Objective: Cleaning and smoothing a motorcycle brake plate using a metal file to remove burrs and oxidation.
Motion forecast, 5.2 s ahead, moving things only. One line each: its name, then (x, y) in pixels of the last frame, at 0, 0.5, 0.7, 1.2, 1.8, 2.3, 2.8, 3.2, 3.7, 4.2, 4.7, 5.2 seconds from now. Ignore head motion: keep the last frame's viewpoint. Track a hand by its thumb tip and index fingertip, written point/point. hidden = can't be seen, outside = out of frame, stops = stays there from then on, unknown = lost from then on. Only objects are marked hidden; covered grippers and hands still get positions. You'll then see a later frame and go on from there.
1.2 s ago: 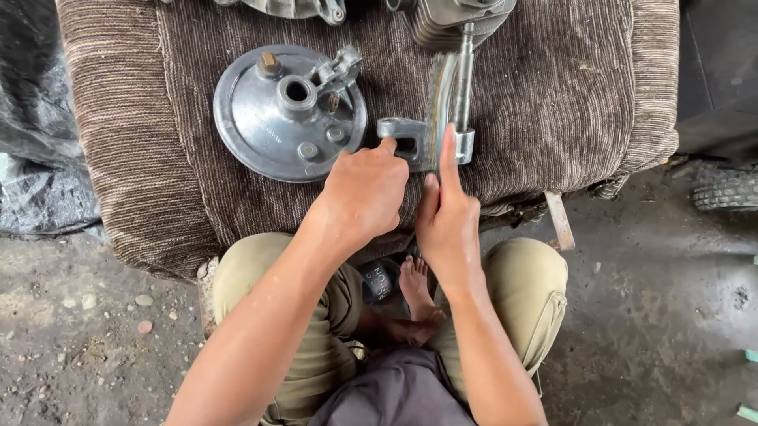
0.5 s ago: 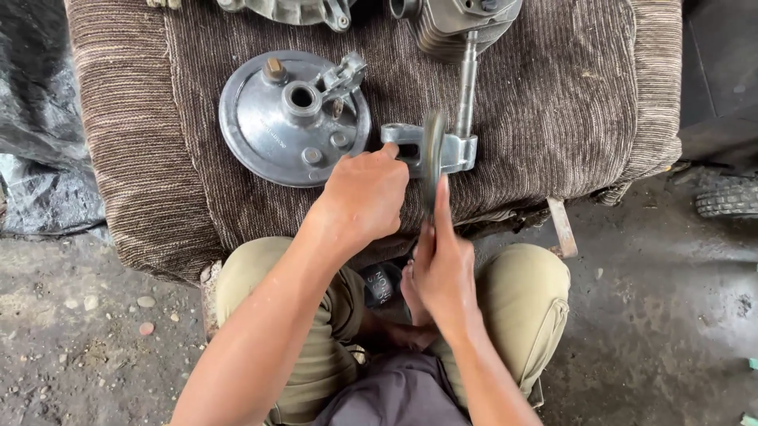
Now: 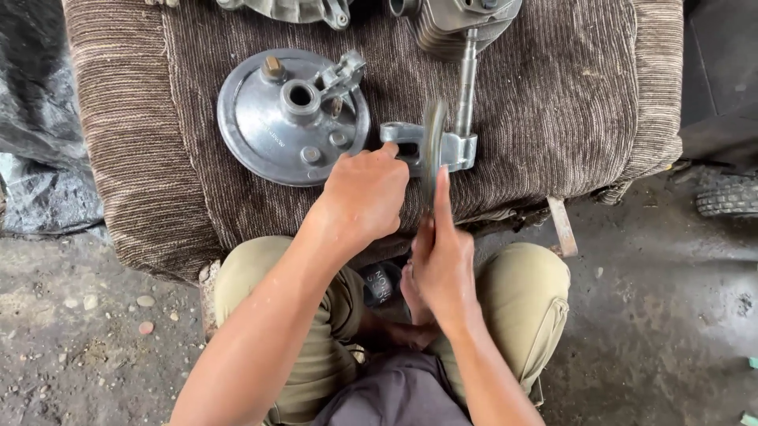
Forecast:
metal wire brush with red handle: (431, 170) (434, 166) (430, 208) (427, 211) (428, 195) (427, 212) (427, 210) (438, 144) (440, 136) (440, 131) (445, 132) (453, 151)
right hand: (429, 220)/(445, 166) (430, 218)/(448, 166) (426, 247)/(443, 197) (426, 247)/(440, 203) (425, 236)/(441, 186) (420, 251)/(436, 201) (422, 250)/(437, 203) (431, 206)/(449, 151) (428, 200)/(447, 146) (434, 190)/(452, 136) (440, 187)/(455, 132) (450, 201)/(464, 151)

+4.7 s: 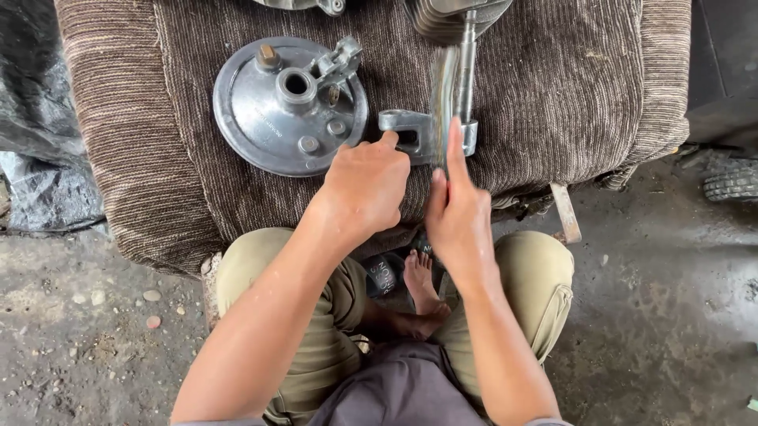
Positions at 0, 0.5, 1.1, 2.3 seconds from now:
metal wire brush with red handle: (444, 120) (452, 140) (456, 128) (458, 141)
right hand: (440, 176)/(454, 119) (450, 191)/(463, 139) (451, 181)/(466, 128) (453, 195)/(467, 145)

